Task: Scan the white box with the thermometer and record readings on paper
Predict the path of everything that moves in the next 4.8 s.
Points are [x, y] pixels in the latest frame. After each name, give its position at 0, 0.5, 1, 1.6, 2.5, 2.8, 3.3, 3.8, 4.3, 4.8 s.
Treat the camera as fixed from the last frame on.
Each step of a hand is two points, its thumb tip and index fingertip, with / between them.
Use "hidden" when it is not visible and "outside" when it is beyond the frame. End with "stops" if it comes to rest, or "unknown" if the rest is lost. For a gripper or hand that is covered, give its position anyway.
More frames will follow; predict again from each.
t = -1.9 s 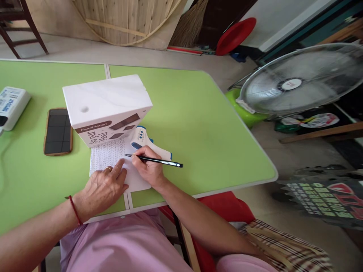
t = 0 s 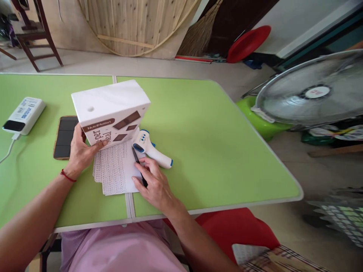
white NutriMotion box: [111, 114] [108, 129] [110, 130] [112, 130] [113, 131] [113, 131] [114, 131] [113, 132] [108, 124] [111, 122]
white and blue infrared thermometer: [150, 150] [150, 150] [150, 148] [130, 170] [127, 169] [127, 170] [126, 171] [159, 163] [153, 153] [155, 150]
black pen: [139, 165] [140, 172] [142, 176] [142, 176] [142, 176] [142, 176] [142, 176] [142, 176] [142, 176] [140, 171]
left hand: [107, 140]/[91, 123] [103, 144]/[96, 131] [107, 149]/[101, 132] [109, 150]/[102, 137] [110, 150]/[103, 137] [110, 151]/[103, 137] [109, 150]/[100, 134] [108, 153]/[101, 134] [107, 150]/[100, 131] [106, 147]/[99, 138]
right hand: [135, 176]/[131, 163] [135, 175]/[131, 164] [149, 156]/[149, 145] [122, 183]/[121, 185] [117, 182]/[118, 182] [117, 181]/[117, 181] [116, 183]/[119, 180] [165, 173]/[154, 155] [156, 159]/[146, 146] [138, 170]/[136, 166]

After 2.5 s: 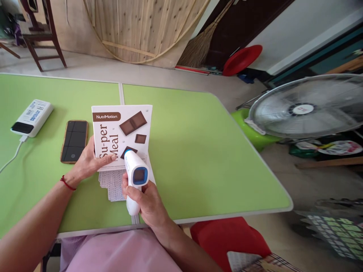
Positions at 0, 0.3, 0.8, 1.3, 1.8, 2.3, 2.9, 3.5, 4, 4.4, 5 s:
white NutriMotion box: [121, 137] [121, 137] [122, 137] [121, 138] [117, 130] [119, 127] stops
white and blue infrared thermometer: [135, 176] [135, 177] [136, 179] [164, 170] [157, 160] [162, 158] stops
black pen: [145, 182] [145, 182] [145, 182] [145, 182] [145, 182] [143, 177] [177, 193] [156, 180] stops
left hand: [118, 156]/[109, 142] [117, 156]/[109, 141] [117, 155]/[107, 139] [115, 158]/[108, 139] [115, 155]/[108, 136] [113, 152]/[106, 142] [128, 189]/[128, 177] [124, 191]/[125, 169] stops
right hand: [124, 187]/[124, 188] [124, 187]/[123, 187] [124, 189]/[125, 185] [168, 180]/[158, 161] [159, 166]/[150, 152] [142, 176]/[139, 171] [157, 184]/[150, 179] [138, 170]/[140, 173] stops

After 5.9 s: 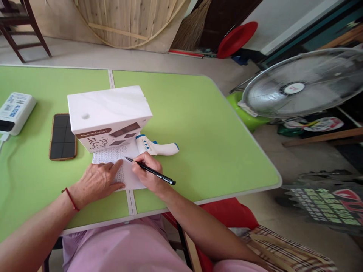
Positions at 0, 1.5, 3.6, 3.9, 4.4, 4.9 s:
white NutriMotion box: [109, 119] [109, 119] [116, 133] stops
white and blue infrared thermometer: [155, 147] [155, 147] [137, 177] [135, 174] stops
black pen: [150, 171] [151, 170] [122, 189] stops
left hand: [119, 182]/[120, 162] [119, 183]/[119, 161] [107, 147]/[95, 136] [106, 145]/[98, 135] stops
right hand: [133, 162]/[135, 164] [134, 161]/[135, 163] [129, 189]/[127, 186] [127, 186]/[126, 186] stops

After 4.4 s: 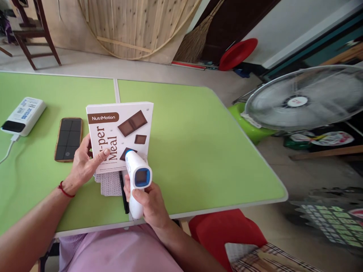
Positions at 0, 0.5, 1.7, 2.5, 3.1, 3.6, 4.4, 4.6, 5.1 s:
white NutriMotion box: [119, 136] [119, 136] [119, 136] [119, 131] [113, 121] stops
white and blue infrared thermometer: [138, 178] [138, 178] [157, 181] [156, 150] stops
black pen: [124, 192] [124, 192] [124, 192] [124, 192] [124, 184] [157, 167] [154, 167] stops
left hand: [110, 149]/[104, 139] [111, 149]/[103, 139] [110, 148]/[100, 139] [108, 149]/[95, 133] [104, 144]/[95, 130] [125, 184]/[124, 176] [123, 183]/[120, 177] stops
right hand: [129, 190]/[129, 192] [129, 190]/[128, 192] [170, 191]/[151, 171] [154, 154]/[146, 142] [119, 180]/[121, 178] [149, 170]/[149, 158] [133, 162]/[135, 165] stops

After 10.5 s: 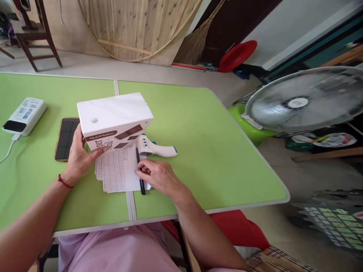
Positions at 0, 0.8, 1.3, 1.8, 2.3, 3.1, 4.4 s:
white NutriMotion box: hidden [115, 142] [118, 141] [117, 141] [118, 141] [116, 142] [108, 120]
white and blue infrared thermometer: [154, 149] [152, 147] [145, 183] [138, 184] [138, 185] [177, 153] [155, 147]
black pen: [140, 171] [142, 180] [142, 180] [142, 180] [142, 180] [142, 180] [140, 170]
right hand: [138, 169]/[138, 171] [158, 156]/[152, 142] [138, 200]/[136, 190] [128, 196]/[129, 194] [128, 197]/[130, 195] [163, 170]/[158, 164] [138, 164]/[139, 165]

